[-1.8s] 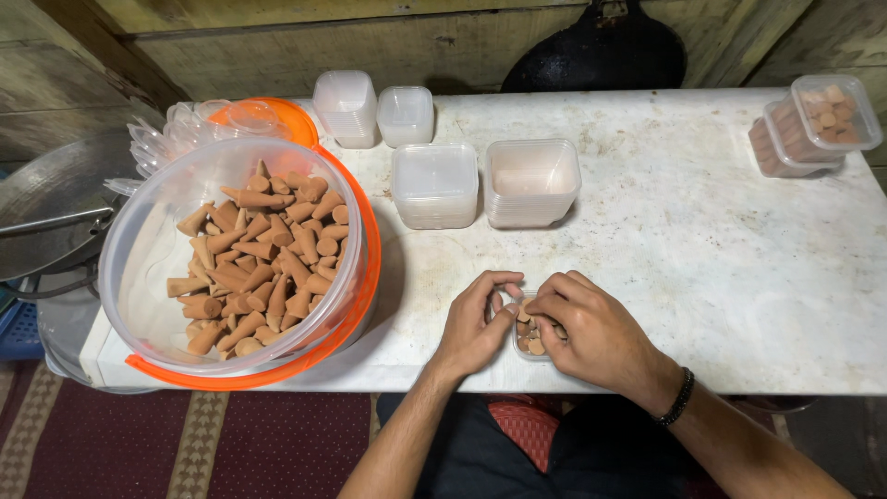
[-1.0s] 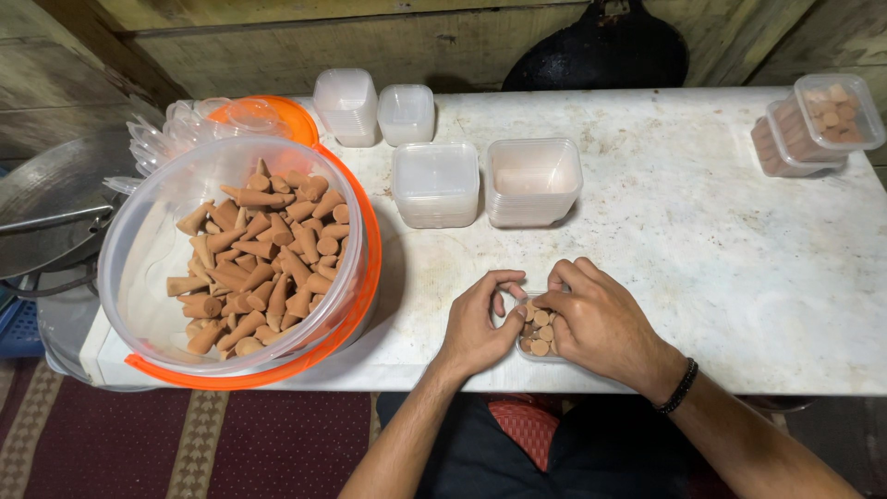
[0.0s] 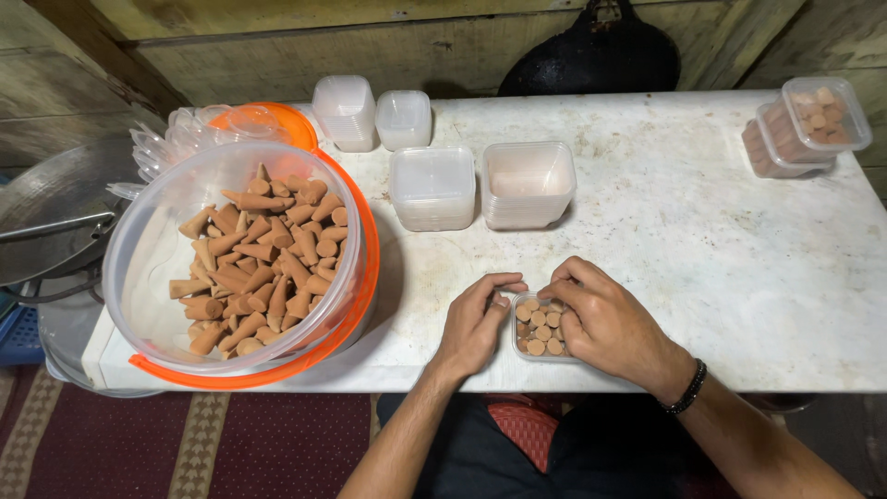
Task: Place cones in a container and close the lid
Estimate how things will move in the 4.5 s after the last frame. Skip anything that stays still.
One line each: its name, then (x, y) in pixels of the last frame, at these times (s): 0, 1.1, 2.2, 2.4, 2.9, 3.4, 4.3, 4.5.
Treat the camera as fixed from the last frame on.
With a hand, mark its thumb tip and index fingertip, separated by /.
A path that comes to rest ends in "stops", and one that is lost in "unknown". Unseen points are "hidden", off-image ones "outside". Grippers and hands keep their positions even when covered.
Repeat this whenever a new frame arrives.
brown incense cone: hidden hidden hidden hidden hidden (222, 288) (513, 323) (544, 326)
left hand: (504, 303)/(521, 278) (442, 347)/(447, 303) (159, 256)/(173, 247) (179, 268)/(190, 257) (223, 260)/(233, 245) (188, 312)/(188, 252) (494, 326)/(522, 303) (528, 332)/(553, 296)
right hand: (574, 307)/(546, 303) (517, 262)/(481, 268) (292, 217)/(236, 219) (296, 215)/(239, 220) (289, 223)/(244, 224) (291, 221)/(249, 222) (579, 279)/(571, 264) (592, 323)/(581, 303)

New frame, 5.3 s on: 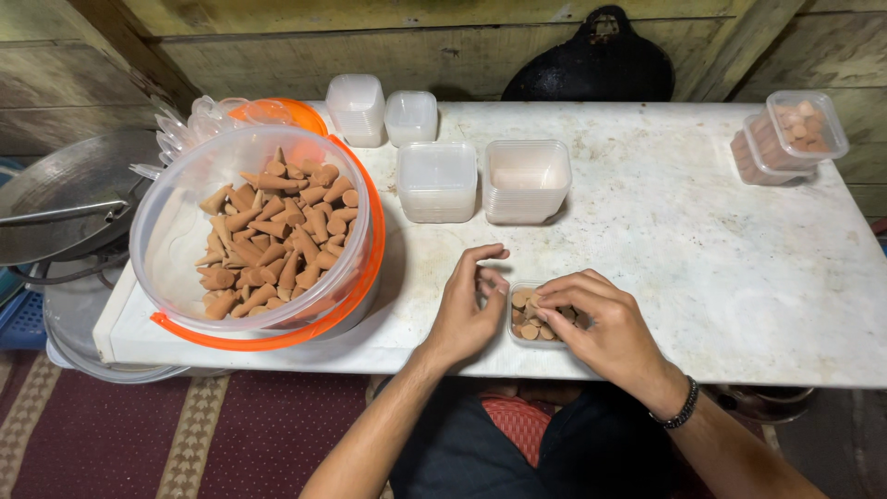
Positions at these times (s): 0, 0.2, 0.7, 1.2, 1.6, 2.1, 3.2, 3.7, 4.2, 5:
clear plastic container of cones: (542, 317) (542, 317) (531, 307) (529, 305) (527, 306) (528, 308) (541, 313) (550, 314) stops
brown incense cone: (538, 302) (520, 299) (519, 310) (518, 312) (517, 313) (519, 314) (521, 317) (521, 317) (521, 317) hidden
left hand: (497, 291)/(500, 249) (494, 299)/(496, 260) (506, 307)/(500, 262) (508, 309)/(502, 263) (509, 309)/(503, 262) (508, 309)/(504, 262) (513, 314)/(507, 264) (516, 318)/(514, 265) (519, 315)/(515, 267) (456, 262)/(479, 262)
right hand: (541, 309)/(536, 308) (530, 310)/(525, 309) (527, 319)/(523, 319) (529, 322)/(528, 323) (528, 325)/(531, 329) (532, 327)/(538, 334) (578, 301)/(548, 305) (598, 304)/(568, 304) (584, 309)/(564, 310) (553, 292)/(552, 293)

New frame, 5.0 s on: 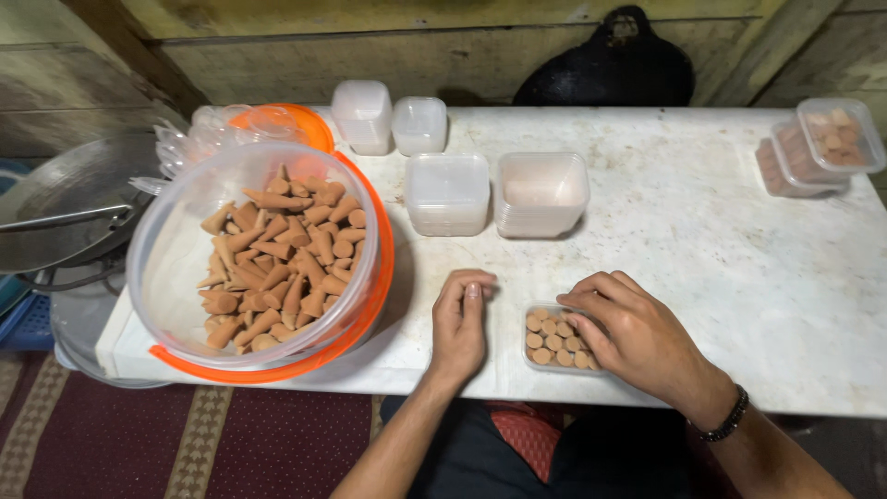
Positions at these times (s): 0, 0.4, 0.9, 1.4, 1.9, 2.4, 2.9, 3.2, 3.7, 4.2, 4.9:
clear plastic lid: (448, 180) (448, 180) (448, 180) (447, 187) (445, 177) (570, 316) (566, 338) stops
left hand: (470, 283)/(494, 283) (436, 223)/(403, 201) (443, 221)/(402, 193) (442, 218)/(405, 193) (441, 221)/(398, 196) (457, 239)/(416, 211) (527, 321)/(526, 293) (535, 325)/(542, 307) stops
right hand: (573, 318)/(570, 317) (494, 253)/(494, 244) (467, 215)/(472, 216) (466, 207)/(472, 213) (464, 191)/(468, 195) (612, 294)/(605, 287) (595, 306)/(589, 306) (596, 314)/(583, 305) (603, 319)/(590, 312) stops

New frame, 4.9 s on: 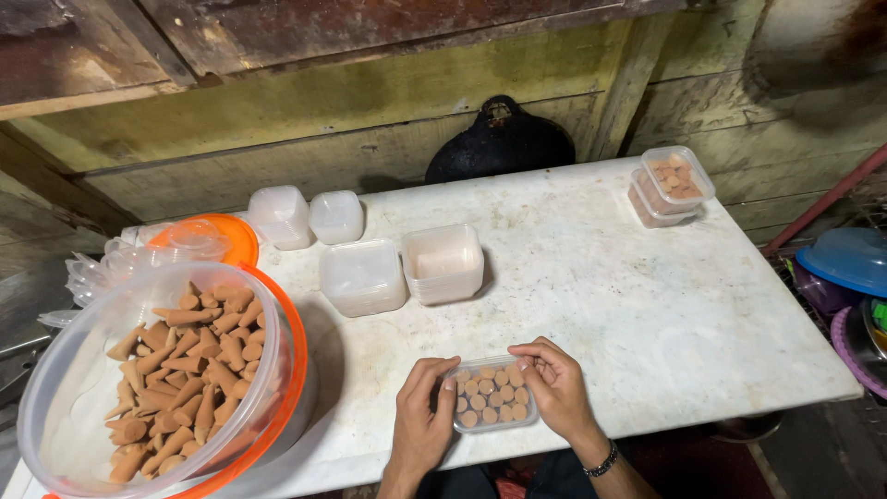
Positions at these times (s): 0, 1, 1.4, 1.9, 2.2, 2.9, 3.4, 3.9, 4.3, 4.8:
clear plastic container of cones: (492, 396) (491, 397) (491, 396) (492, 397) (493, 397) (494, 390) (496, 391) (553, 344) (613, 270) (630, 218)
clear plastic lid: (492, 394) (491, 394) (491, 393) (492, 393) (492, 394) (493, 387) (496, 388) (554, 341) (615, 266) (631, 215)
left hand: (448, 379)/(459, 363) (467, 395)/(461, 363) (472, 396)/(464, 362) (475, 399)/(461, 358) (475, 399)/(461, 358) (466, 380)/(452, 365) (493, 425)/(457, 351) (540, 366)/(517, 320) (606, 280)/(591, 256) (634, 229)/(607, 203)
right hand: (521, 363)/(508, 353) (520, 369)/(508, 353) (517, 370)/(508, 352) (518, 367)/(509, 354) (520, 361)/(507, 355) (535, 375)/(515, 358) (538, 409)/(526, 378) (584, 374)/(586, 343) (643, 297)/(651, 278) (649, 241)/(658, 240)

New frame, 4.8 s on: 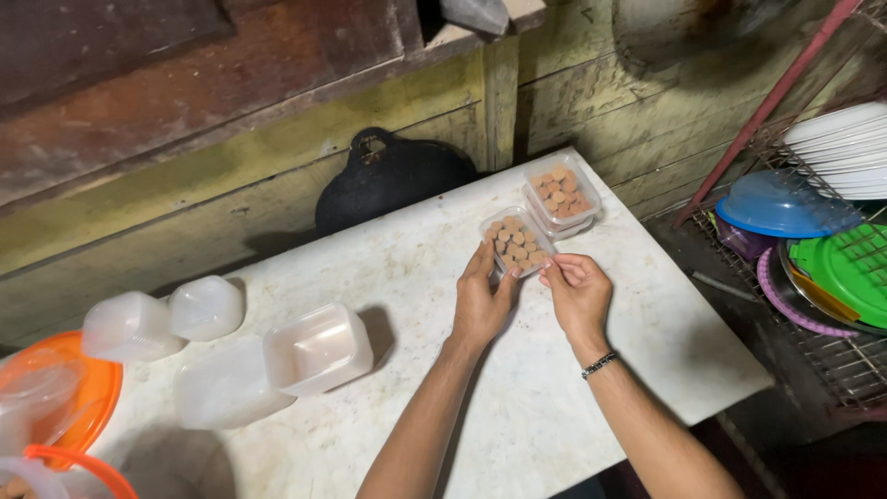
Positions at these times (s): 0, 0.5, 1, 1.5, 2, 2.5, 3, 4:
clear plastic container of cones: (518, 245) (514, 227) (513, 224) (512, 224) (511, 224) (512, 222) (512, 223) (489, 239)
clear plastic lid: (518, 243) (514, 224) (514, 221) (512, 221) (512, 221) (512, 219) (512, 219) (488, 233)
left hand: (517, 266)/(489, 238) (510, 246)/(486, 220) (505, 243)/(485, 218) (504, 243)/(484, 218) (505, 243)/(484, 216) (505, 244)/(479, 215) (504, 247)/(473, 217) (307, 393)/(248, 357)
right hand: (545, 263)/(555, 258) (539, 248)/(543, 248) (537, 248)/(542, 247) (536, 247)/(541, 247) (536, 249)/(541, 251) (538, 247)/(543, 250) (548, 252)/(548, 252) (363, 370)/(355, 366)

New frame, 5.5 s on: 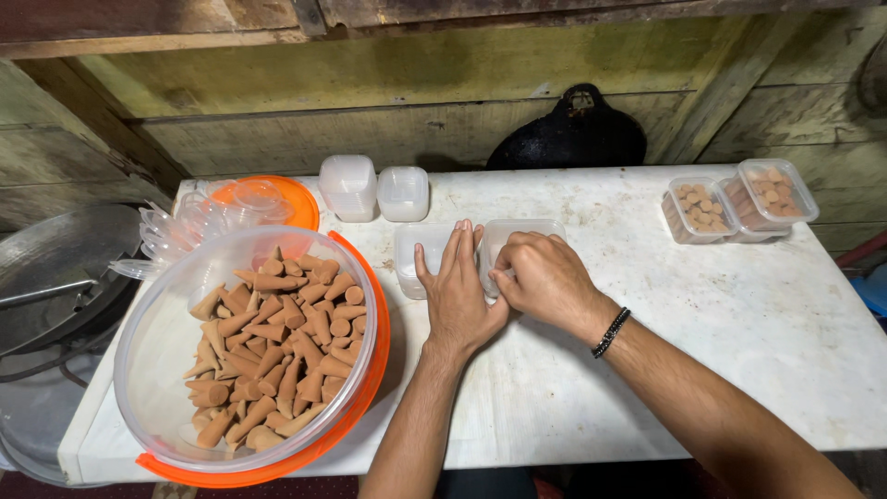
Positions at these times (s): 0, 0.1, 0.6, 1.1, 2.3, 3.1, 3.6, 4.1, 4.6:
empty clear plastic container: (521, 245) (521, 245) (521, 245) (523, 250) (526, 250) (529, 245) (571, 295) (537, 396) (540, 405)
left hand: (498, 280)/(469, 224) (496, 279)/(468, 223) (496, 283)/(464, 222) (518, 279)/(466, 223) (520, 276)/(489, 233) (519, 278)/(477, 226) (492, 289)/(492, 255) (500, 392)/(493, 356) (501, 389)/(504, 370)
right hand: (501, 276)/(504, 274) (500, 274)/(502, 276) (496, 270)/(500, 266) (507, 220)/(507, 224) (565, 240)/(564, 228) (575, 235)/(569, 220) (622, 292)/(606, 265) (584, 386)/(572, 361) (583, 397)/(576, 374)

